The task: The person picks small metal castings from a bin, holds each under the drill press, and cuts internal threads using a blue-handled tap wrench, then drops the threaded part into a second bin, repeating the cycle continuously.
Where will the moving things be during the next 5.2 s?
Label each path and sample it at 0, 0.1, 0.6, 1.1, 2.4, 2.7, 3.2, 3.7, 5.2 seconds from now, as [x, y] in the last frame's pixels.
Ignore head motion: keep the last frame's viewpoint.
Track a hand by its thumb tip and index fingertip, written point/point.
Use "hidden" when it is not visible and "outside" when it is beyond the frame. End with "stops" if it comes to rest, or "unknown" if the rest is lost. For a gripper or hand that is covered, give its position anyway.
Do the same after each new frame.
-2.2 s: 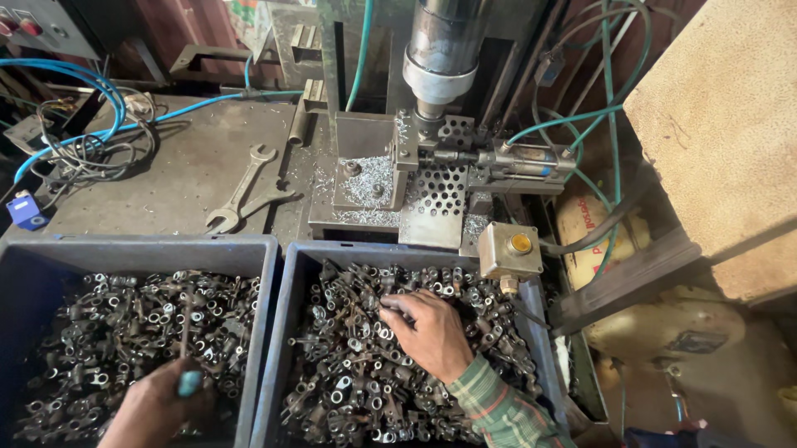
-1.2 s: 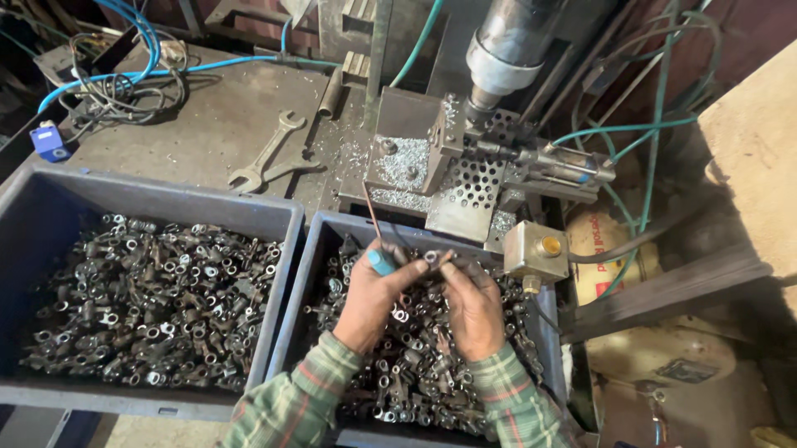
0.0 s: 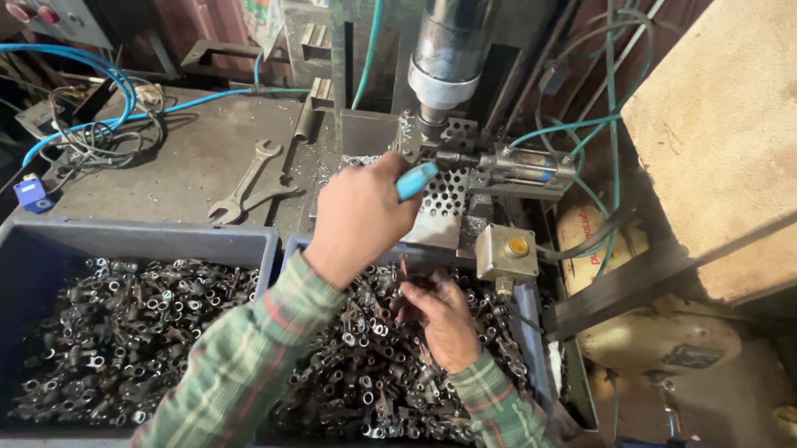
blue-handled screwdriver-like tool: [412, 182] [425, 170] [466, 153] [402, 179] [206, 349] [207, 351] [212, 352] [208, 350] [322, 257]
small dark metal casting: [406, 281] [407, 283] [417, 275] [436, 251] [429, 155] stops
left hand: [414, 188]/[397, 181] [421, 179]/[409, 170] [445, 161]/[436, 165] [410, 194]/[396, 185] [195, 363]/[205, 355] [197, 365]/[204, 358] [196, 372]/[212, 351] [192, 368]/[207, 352] [359, 265]/[351, 264]
right hand: [407, 288]/[404, 272] [406, 293]/[406, 273] [413, 289]/[416, 261] [443, 265]/[444, 248] [510, 231]/[519, 225] [499, 258]/[523, 242] [484, 251]/[524, 245] [472, 284]/[511, 249] [383, 289]/[387, 251]

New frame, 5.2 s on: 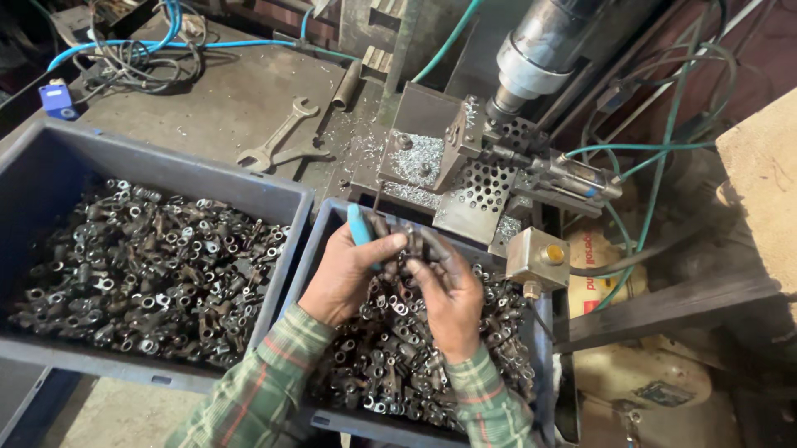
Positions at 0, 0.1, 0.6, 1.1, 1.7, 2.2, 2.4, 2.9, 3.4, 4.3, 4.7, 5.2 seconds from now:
blue-handled screwdriver-like tool: [361, 224] [363, 228] [357, 237] [357, 239] [355, 234] [415, 178] [453, 164] [490, 136] [423, 151] [211, 294] [204, 292] [199, 289]
small dark metal casting: [410, 246] [408, 251] [403, 263] [401, 266] [404, 255] [430, 253] [433, 251] [440, 248] [452, 240] [492, 153] [493, 141] [493, 141]
left hand: [397, 239]/[388, 237] [399, 250]/[394, 242] [388, 263]/[376, 256] [387, 265]/[376, 257] [380, 255]/[379, 236] [434, 209]/[434, 165] [463, 192]/[447, 183] [489, 171]/[473, 166] [442, 179]/[449, 165] [195, 309]/[206, 295] [183, 301]/[200, 292] [179, 301]/[195, 289]
right hand: [412, 269]/[424, 232] [408, 273]/[416, 240] [400, 281]/[406, 246] [398, 283]/[403, 251] [398, 282]/[401, 253] [419, 266]/[417, 252] [419, 262]/[417, 251] [423, 262]/[421, 250] [434, 254]/[441, 237] [505, 151]/[508, 148] [508, 149]/[493, 157] [544, 255]/[563, 245]

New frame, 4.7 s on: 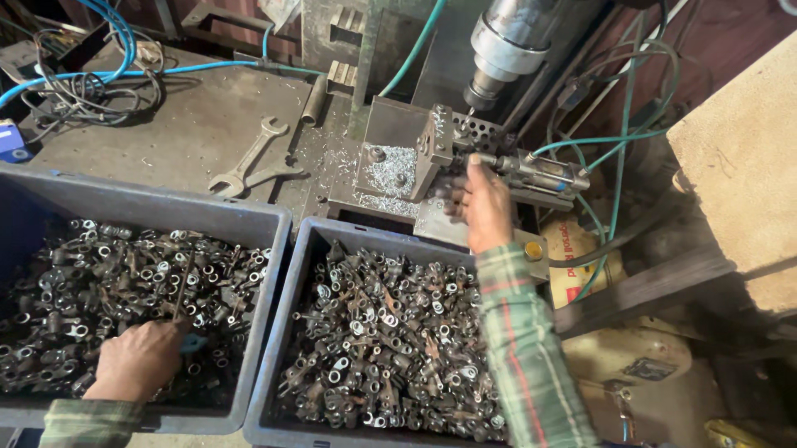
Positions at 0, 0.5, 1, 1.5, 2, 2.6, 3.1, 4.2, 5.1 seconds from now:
blue-handled screwdriver-like tool: [186, 333] [180, 331] [155, 318] [178, 279] [362, 247] [381, 278] [381, 278] [386, 284] [385, 285]
small dark metal casting: hidden hidden hidden [238, 278] [419, 252] [413, 271] [422, 275] [407, 283] [407, 282]
left hand: [164, 346]/[181, 334] [159, 347]/[175, 332] [149, 343]/[151, 322] [223, 289]/[211, 286] [393, 265]/[381, 261] [404, 298]/[396, 286] [396, 290]/[392, 248] [401, 296]/[400, 261] [399, 297]/[400, 264]
right hand: [476, 160]/[463, 167] [522, 258]/[538, 245] [508, 251]/[534, 252] [400, 294]/[400, 265] [420, 271]/[411, 256] [421, 279]/[418, 268] [438, 272]/[413, 260] [414, 296]/[407, 271] [411, 290]/[409, 269]

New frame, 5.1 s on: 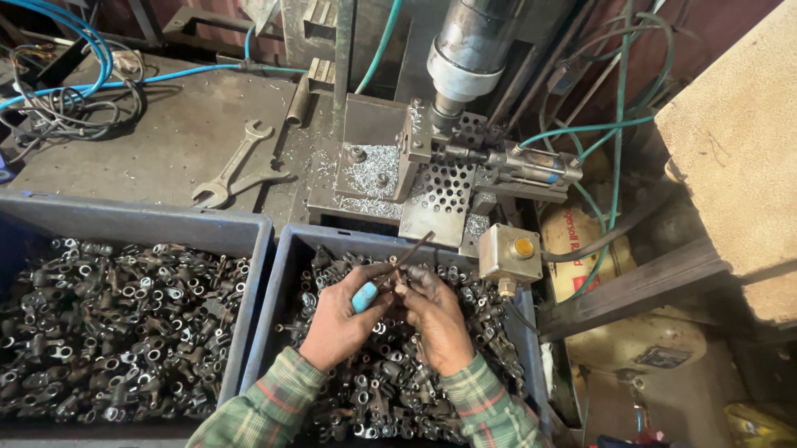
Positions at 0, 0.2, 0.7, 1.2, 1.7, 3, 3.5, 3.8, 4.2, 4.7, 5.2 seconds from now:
blue-handled screwdriver-like tool: [372, 289] [371, 288] [407, 227] [475, 203] [406, 166] [275, 314] [460, 229] [462, 206] [472, 190] [488, 186] [489, 178]
small dark metal casting: [397, 284] [396, 283] [408, 283] [405, 278] [401, 272] [406, 246] hidden hidden hidden [388, 255] [387, 255]
left hand: [388, 300]/[388, 266] [387, 298]/[387, 266] [411, 233]/[410, 196] [453, 208]/[445, 199] [422, 185]/[405, 177] [284, 313]/[289, 287] [445, 252]/[438, 228] [453, 231]/[442, 209] [460, 207]/[450, 196] [497, 206]/[471, 187] [510, 195]/[473, 181]
right hand: [402, 291]/[401, 270] [405, 291]/[402, 269] [400, 289]/[401, 269] [409, 292]/[408, 272] [403, 283]/[400, 261] [411, 250]/[406, 241] [377, 271]/[394, 241] [383, 262]/[397, 233] [392, 257]/[404, 231] [388, 259]/[399, 235] [388, 264]/[396, 243]

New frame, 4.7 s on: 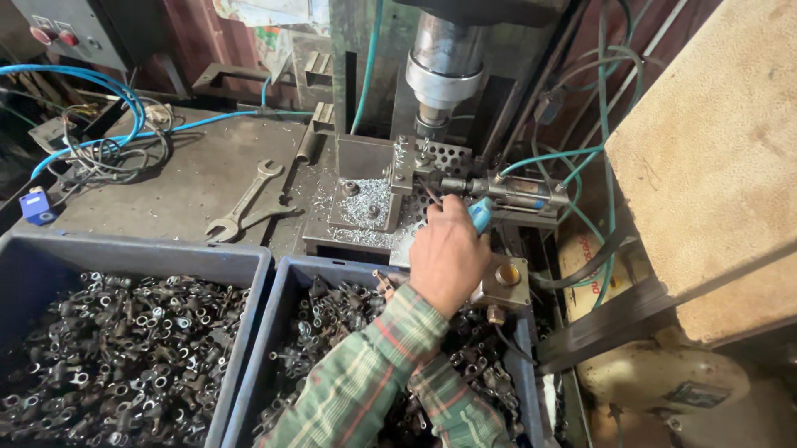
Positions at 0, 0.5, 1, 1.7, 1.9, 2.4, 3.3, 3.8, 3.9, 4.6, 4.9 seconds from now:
blue-handled screwdriver-like tool: [474, 214] [476, 207] [482, 218] [485, 275] [415, 305] [183, 315] [234, 345] [254, 357] [255, 357] [202, 234] [310, 80]
small dark metal casting: [385, 284] [384, 284] [384, 284] [385, 285] [400, 261] [438, 198] [424, 179] stops
left hand: [484, 234]/[458, 216] [497, 223]/[460, 210] [498, 234]/[464, 218] [493, 304]/[470, 274] [442, 314]/[423, 301] [212, 315]/[188, 317] [244, 365]/[246, 368] [242, 365]/[243, 368] [241, 364]/[243, 367] [221, 250]/[205, 242] [322, 104]/[308, 66]
right hand: [385, 288]/[397, 265] [385, 293]/[394, 272] [384, 295]/[391, 276] [388, 290]/[392, 275] [413, 281]/[414, 267] [440, 210]/[443, 200] [505, 274]/[521, 268] [507, 271]/[529, 268] [502, 273]/[521, 269] [363, 342]/[367, 325] [363, 339]/[366, 326]

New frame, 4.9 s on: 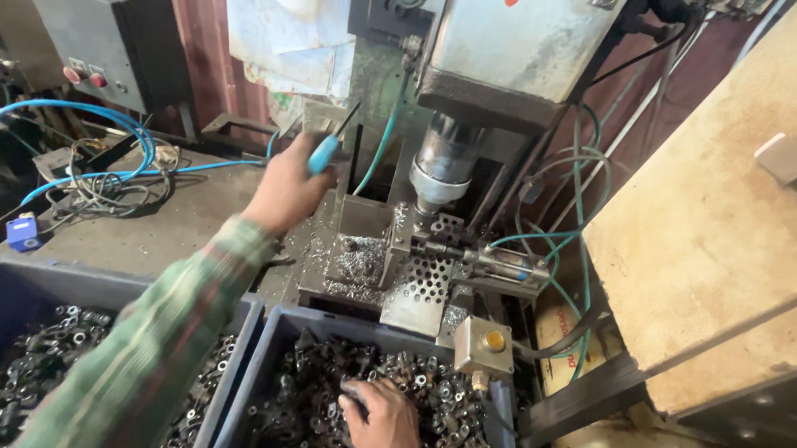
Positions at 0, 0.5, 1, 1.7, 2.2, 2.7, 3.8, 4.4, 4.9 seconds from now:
blue-handled screwdriver-like tool: [327, 148] [380, 109] [391, 106] [215, 327] [204, 377] [208, 401] [301, 339] [385, 292] [419, 264]
small dark metal casting: hidden hidden hidden hidden hidden hidden [343, 328] [371, 362] [369, 351]
left hand: [336, 169]/[327, 136] [377, 124]/[373, 99] [387, 118]/[382, 94] [201, 347]/[219, 312] [188, 405]/[213, 392] [187, 415]/[212, 399] [325, 349]/[323, 328] [387, 317]/[375, 250] [414, 290]/[402, 277]
right hand: [344, 398]/[349, 385] [342, 403]/[346, 387] [343, 402]/[348, 386] [346, 398]/[350, 380] [354, 398]/[357, 380] [354, 399]/[359, 382] [368, 342]/[358, 313] [376, 346]/[362, 345] [354, 356]/[354, 350]

